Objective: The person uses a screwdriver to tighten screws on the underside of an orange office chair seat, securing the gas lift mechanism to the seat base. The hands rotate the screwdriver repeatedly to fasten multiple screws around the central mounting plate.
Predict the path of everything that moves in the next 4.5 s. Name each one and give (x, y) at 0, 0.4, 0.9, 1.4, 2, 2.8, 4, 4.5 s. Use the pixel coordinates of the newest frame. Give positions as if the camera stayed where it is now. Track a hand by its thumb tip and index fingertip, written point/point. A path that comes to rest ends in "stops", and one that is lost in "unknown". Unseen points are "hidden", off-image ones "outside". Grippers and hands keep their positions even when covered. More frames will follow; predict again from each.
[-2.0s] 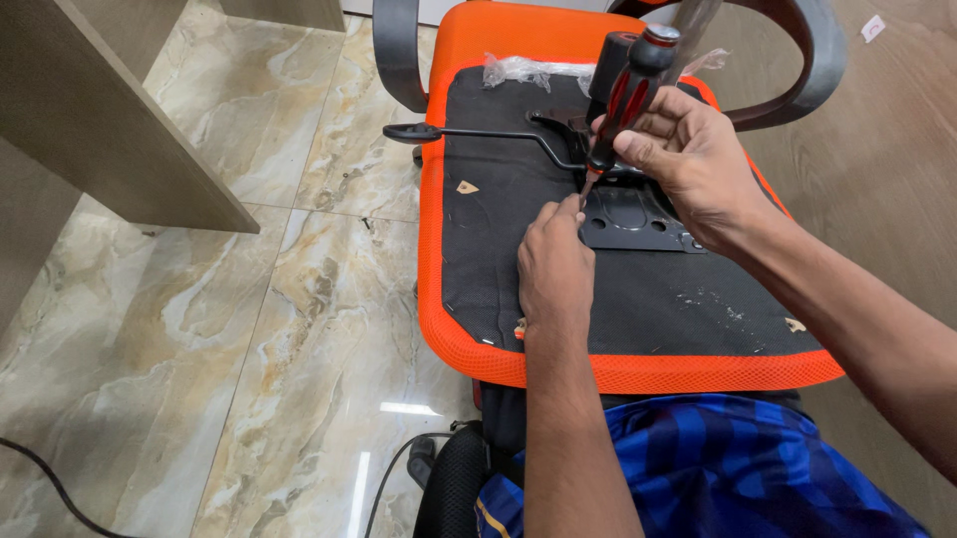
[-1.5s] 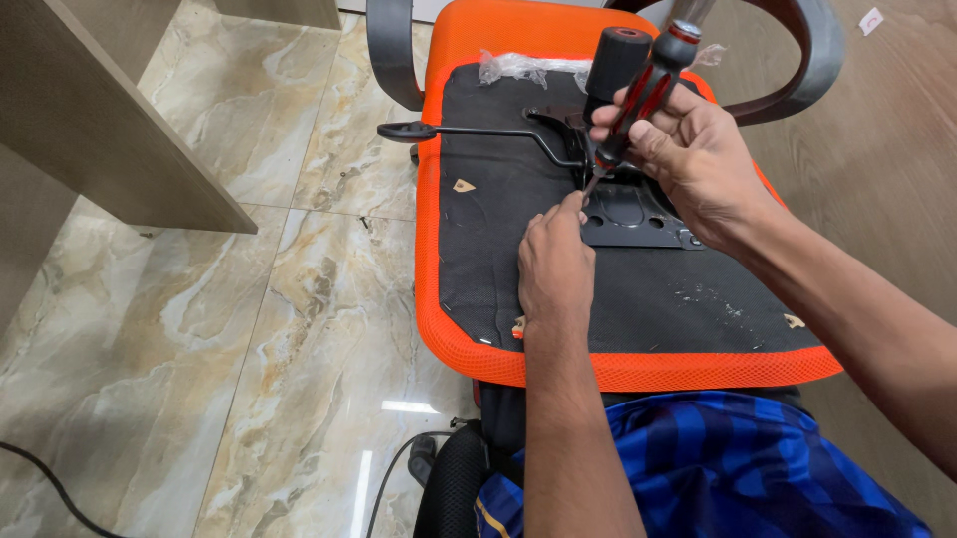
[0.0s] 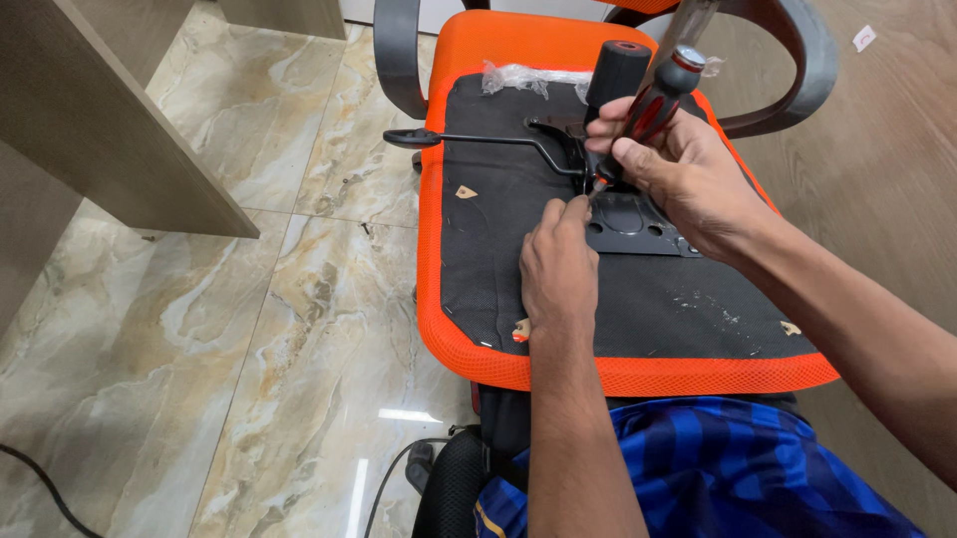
right hand: (624, 149)/(614, 120) (608, 159)/(617, 119) (597, 161)/(616, 115) (612, 152)/(625, 114) (611, 157)/(605, 120) (624, 155)/(629, 124) (610, 156)/(607, 128) (613, 157)/(612, 133)

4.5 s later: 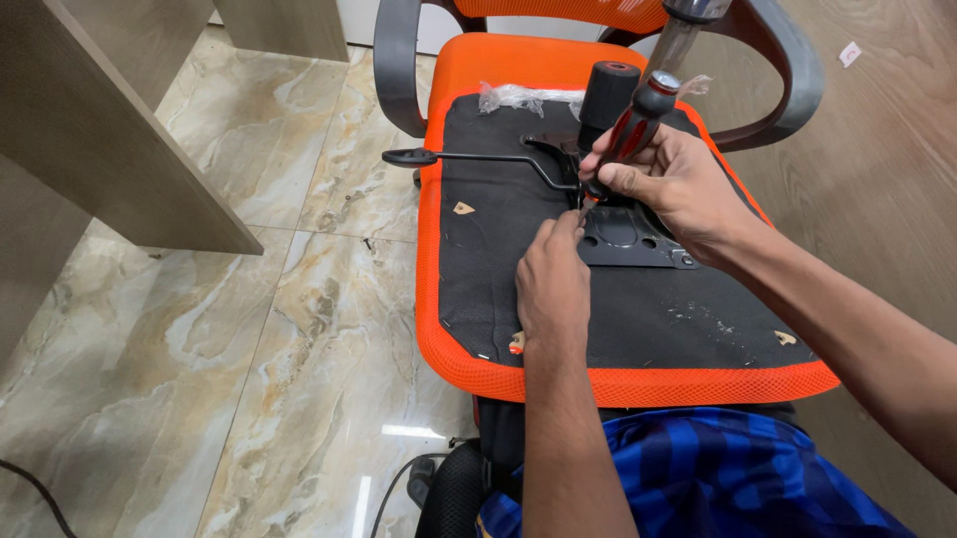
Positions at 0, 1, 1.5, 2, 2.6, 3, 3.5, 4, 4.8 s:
red and black screwdriver: (619, 152) (606, 148) (596, 144) (621, 155) (742, 154) (848, 159) (879, 176) outside (905, 174)
left hand: (574, 238)/(573, 216) (569, 239)/(579, 221) (573, 229)/(577, 231) (579, 232)/(582, 226) (672, 258)/(670, 229) (675, 253)/(683, 230) (717, 272)/(723, 250) (858, 333)/(845, 302) (782, 293)/(796, 273)
right hand: (604, 172)/(602, 148) (601, 162)/(597, 134) (586, 156)/(588, 128) (611, 164)/(610, 136) (751, 139)/(741, 119) (873, 124)/(867, 116) (911, 142)/(909, 139) outside (945, 157)/outside

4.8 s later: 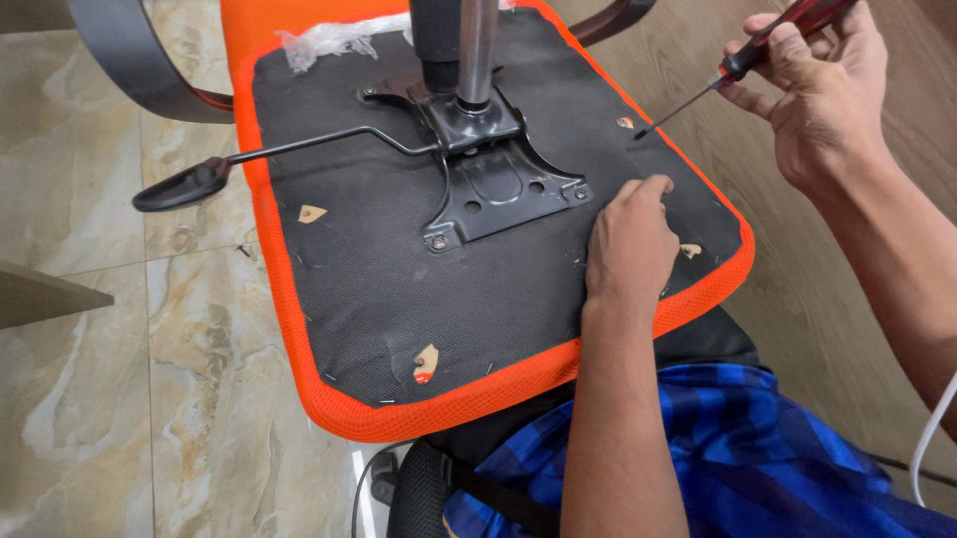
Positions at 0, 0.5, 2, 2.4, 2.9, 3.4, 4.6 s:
red and black screwdriver: (748, 55) (707, 21) (687, 27) (697, 27) (692, 24) (679, 17) (689, 21)
left hand: (658, 211)/(667, 185) (651, 229)/(655, 188) (635, 222)/(633, 186) stops
right hand: (781, 28)/(800, 8) (713, 3)/outside outside outside outside outside outside

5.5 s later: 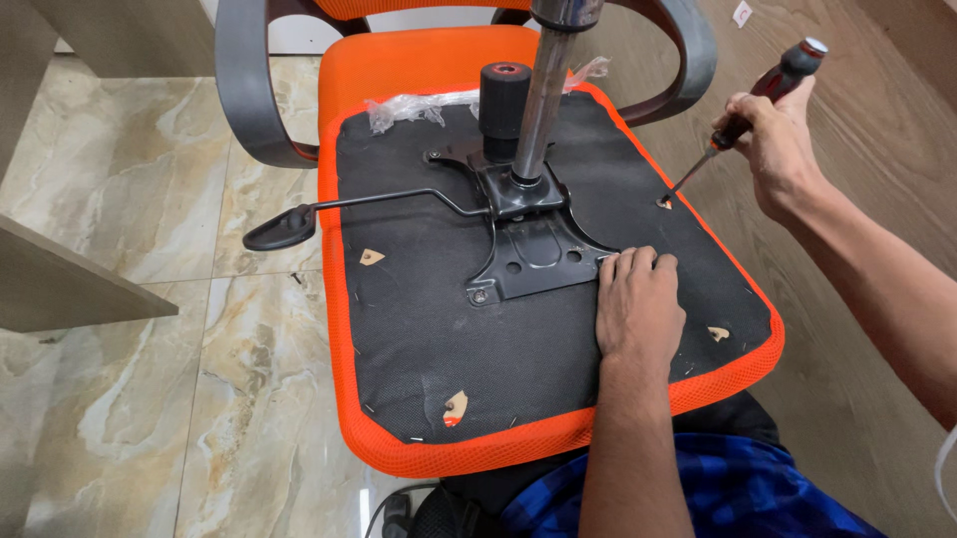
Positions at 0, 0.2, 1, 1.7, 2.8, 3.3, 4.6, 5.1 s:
red and black screwdriver: (739, 124) (725, 120) (719, 116) (728, 119) (739, 121) (732, 119) (738, 125) (742, 125)
right hand: (744, 107)/(768, 80) (717, 84)/(722, 100) (721, 71)/(719, 88) (731, 76)/(740, 82) (767, 81)/(771, 68) (746, 76)/(784, 52) (755, 75)/(785, 77) (757, 79)/(776, 73)

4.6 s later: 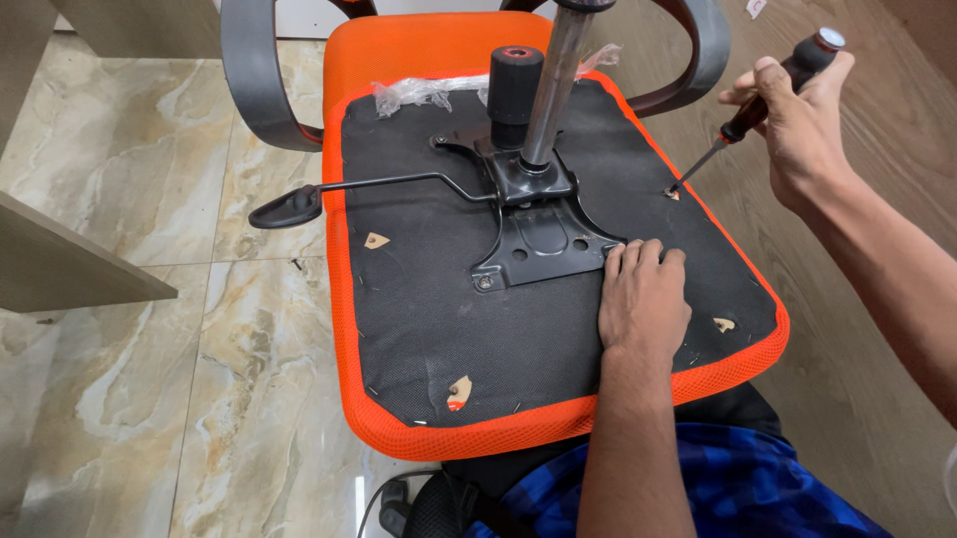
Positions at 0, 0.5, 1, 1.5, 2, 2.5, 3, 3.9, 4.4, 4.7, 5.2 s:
right hand: (767, 66)/(797, 68) (769, 70)/(788, 65) (777, 60)/(791, 48) (735, 64)/(739, 75) (777, 72)/(779, 75) (793, 66)/(800, 67) (749, 75)/(768, 69) (780, 71)/(803, 59) (769, 63)/(775, 77) (800, 78)/(811, 58) (747, 67)/(761, 73)

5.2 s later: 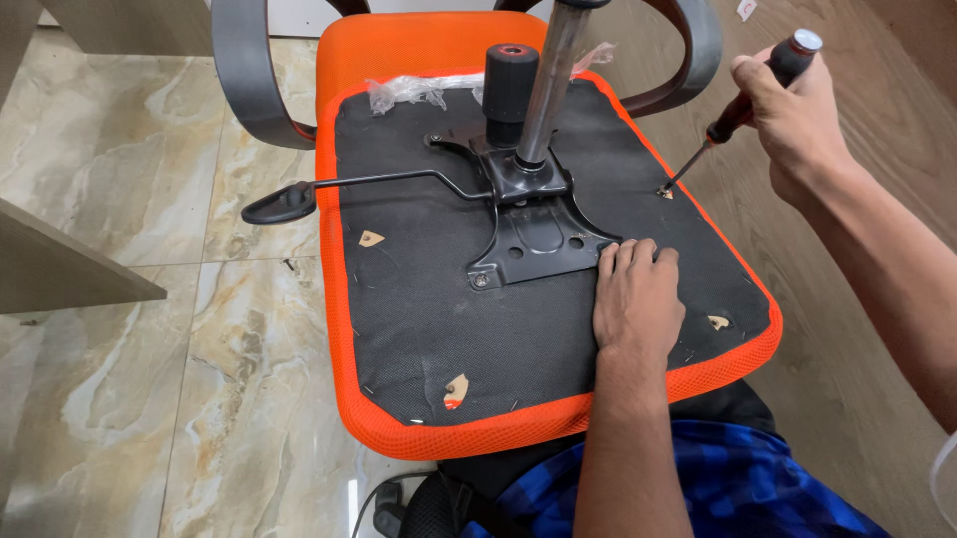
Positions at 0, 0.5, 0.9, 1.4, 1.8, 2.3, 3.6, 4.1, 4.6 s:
right hand: (737, 65)/(751, 71) (778, 62)/(774, 54) (753, 68)/(760, 68) (772, 70)/(779, 70) (761, 57)/(780, 49) (758, 67)/(759, 79) (771, 71)/(773, 61) (758, 61)/(770, 61) (744, 75)/(747, 91)

